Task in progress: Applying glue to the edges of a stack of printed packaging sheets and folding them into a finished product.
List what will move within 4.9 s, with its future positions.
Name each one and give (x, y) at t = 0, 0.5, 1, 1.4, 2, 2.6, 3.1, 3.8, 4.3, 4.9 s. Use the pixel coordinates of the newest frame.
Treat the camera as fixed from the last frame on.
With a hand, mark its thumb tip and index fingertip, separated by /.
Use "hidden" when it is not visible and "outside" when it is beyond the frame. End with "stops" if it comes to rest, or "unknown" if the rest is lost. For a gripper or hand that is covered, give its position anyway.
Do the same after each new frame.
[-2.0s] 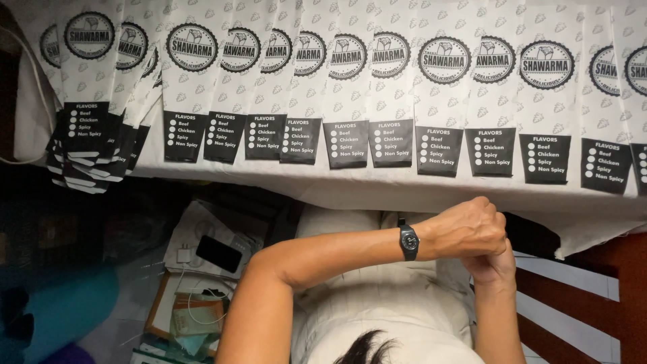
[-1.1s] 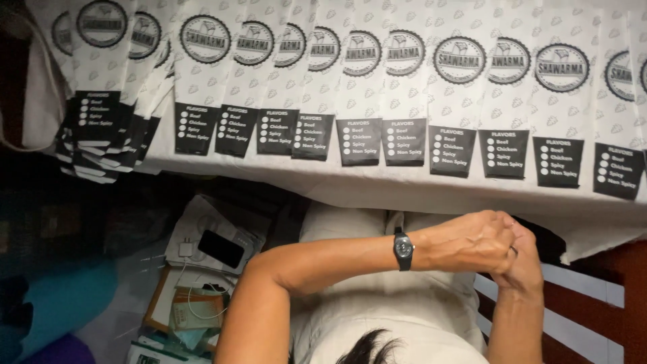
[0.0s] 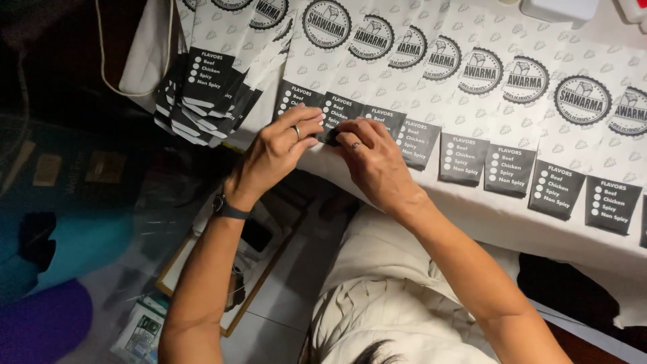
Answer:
left hand: (318, 137)/(324, 128) (318, 137)/(315, 138) (321, 132)/(310, 132) (322, 132)/(313, 128) (271, 137)/(276, 120) (271, 132)/(272, 124) (272, 129)/(270, 129) (273, 122)/(260, 125) (267, 121)/(261, 117) (267, 116)/(260, 109)
right hand: (335, 143)/(339, 139) (340, 144)/(342, 147) (343, 141)/(347, 144) (345, 141)/(346, 134) (290, 142)/(291, 135) (291, 140)/(292, 133) (289, 138)/(292, 140) (298, 131)/(299, 134) (295, 135)/(294, 125) (291, 134)/(295, 127)

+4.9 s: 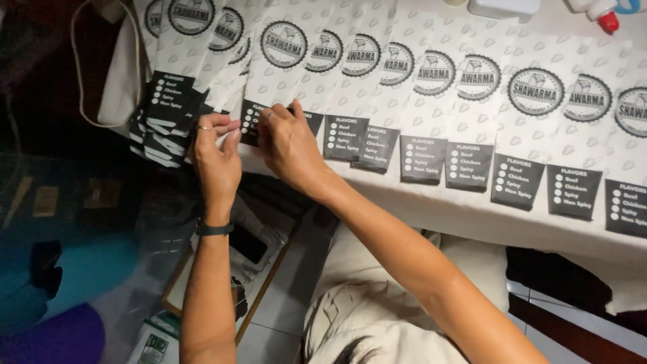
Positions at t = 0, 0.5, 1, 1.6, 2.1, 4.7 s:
bunch of printed shawarma paper bags: (475, 107) (475, 107) (512, 115) (515, 113) (523, 114) (536, 97)
left hand: (237, 129)/(229, 123) (232, 127)/(241, 120) (293, 104)/(270, 77) (380, 103)/(346, 74) (454, 123)/(415, 77) (525, 102)/(518, 87)
right hand: (264, 143)/(265, 137) (312, 155)/(311, 148) outside outside (595, 163)/outside (626, 129)/(620, 125)

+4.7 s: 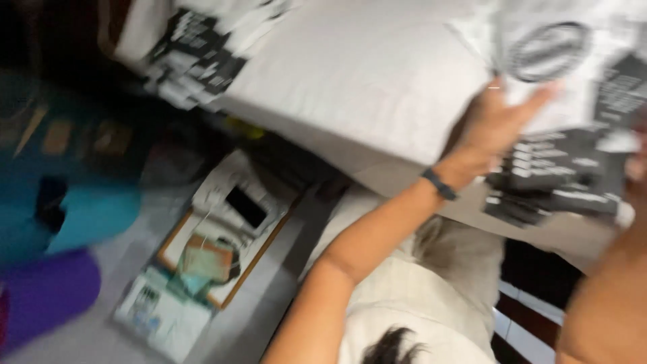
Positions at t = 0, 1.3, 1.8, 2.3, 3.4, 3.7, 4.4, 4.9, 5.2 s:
bunch of printed shawarma paper bags: (561, 96) (542, 74) (548, 70) (534, 94) (576, 138) (571, 130) (583, 142) (566, 139) (560, 137)
left hand: (553, 87)/(548, 73) (541, 69)/(489, 67) (553, 78)/(521, 102) (469, 81)/(455, 75) (486, 123)/(510, 54) (494, 112)/(506, 51) (491, 118)/(501, 59) (490, 127)/(503, 60) (489, 131)/(496, 61)
right hand: outside/(645, 130) (606, 79)/(615, 72) (561, 128)/(603, 89) (570, 155)/(618, 91) (631, 193)/outside (614, 197)/outside outside outside (635, 223)/outside

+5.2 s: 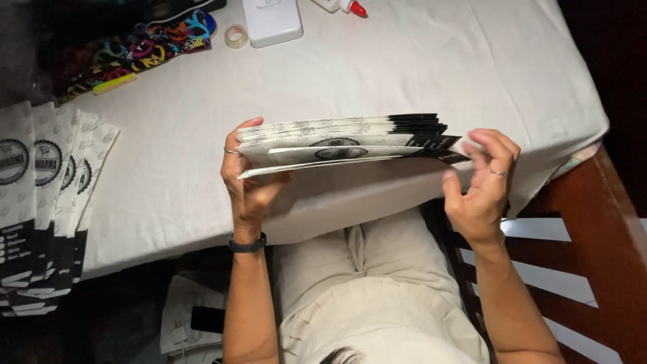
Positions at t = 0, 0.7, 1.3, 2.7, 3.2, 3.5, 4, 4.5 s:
left hand: (296, 172)/(258, 125) (296, 171)/(258, 125) (299, 168)/(260, 124) (297, 165)/(266, 128) (295, 166)/(262, 131) (296, 164)/(263, 133) (297, 161)/(262, 126) (296, 156)/(272, 126)
right hand: (449, 164)/(479, 135) (446, 151)/(444, 150) (432, 141)/(440, 135) (438, 140)/(441, 139) (444, 141)/(440, 139) (441, 142)/(441, 136) (453, 147)/(443, 136) (450, 147)/(443, 138)

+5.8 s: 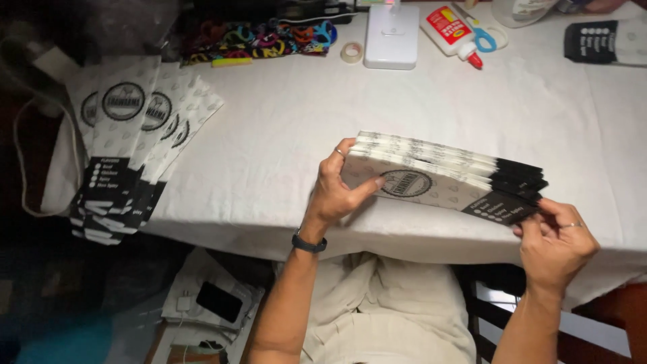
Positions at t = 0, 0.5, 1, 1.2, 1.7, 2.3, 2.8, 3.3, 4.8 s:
bunch of printed shawarma paper bags: (443, 178) (437, 178) (436, 173) (436, 174) (435, 193) (432, 186) (429, 188) (427, 188) (360, 189)
left hand: (383, 180)/(366, 148) (379, 182)/(361, 149) (379, 180)/(369, 152) (379, 182)/(369, 156) (386, 200)/(375, 158) (376, 200)/(370, 159) (379, 197)/(372, 159) (378, 191)/(373, 160) (313, 198)/(297, 172)
right hand: (534, 212)/(535, 201) (536, 213)/(532, 200) (534, 215)/(532, 202) (529, 205)/(532, 200) (536, 210)/(543, 202) (528, 208)/(527, 200) (516, 210)/(519, 201) (520, 210)/(528, 202) (476, 177)/(473, 173)

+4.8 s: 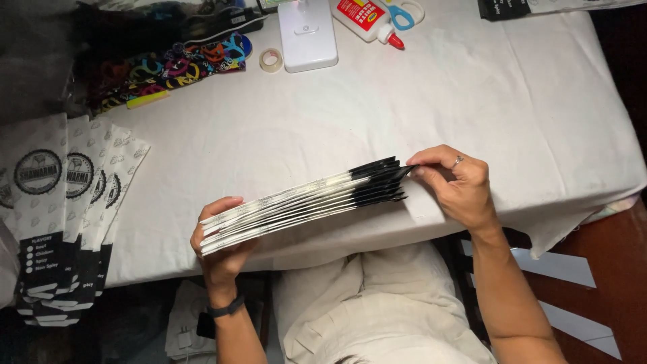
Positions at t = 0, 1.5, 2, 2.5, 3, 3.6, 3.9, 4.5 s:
bunch of printed shawarma paper bags: (304, 205) (306, 204) (307, 209) (308, 212) stops
left hand: (261, 226)/(237, 204) (264, 227)/(240, 204) (267, 226)/(243, 203) (268, 228)/(243, 202) (260, 239)/(244, 202) (267, 226)/(246, 204) (269, 223)/(246, 203) (266, 220)/(245, 202)
right hand: (414, 165)/(409, 163) (402, 178)/(411, 172) (409, 184)/(410, 169) (396, 193)/(407, 157) (432, 172)/(427, 168) (430, 171)/(423, 167) (425, 192)/(420, 176) (411, 182)/(406, 179)

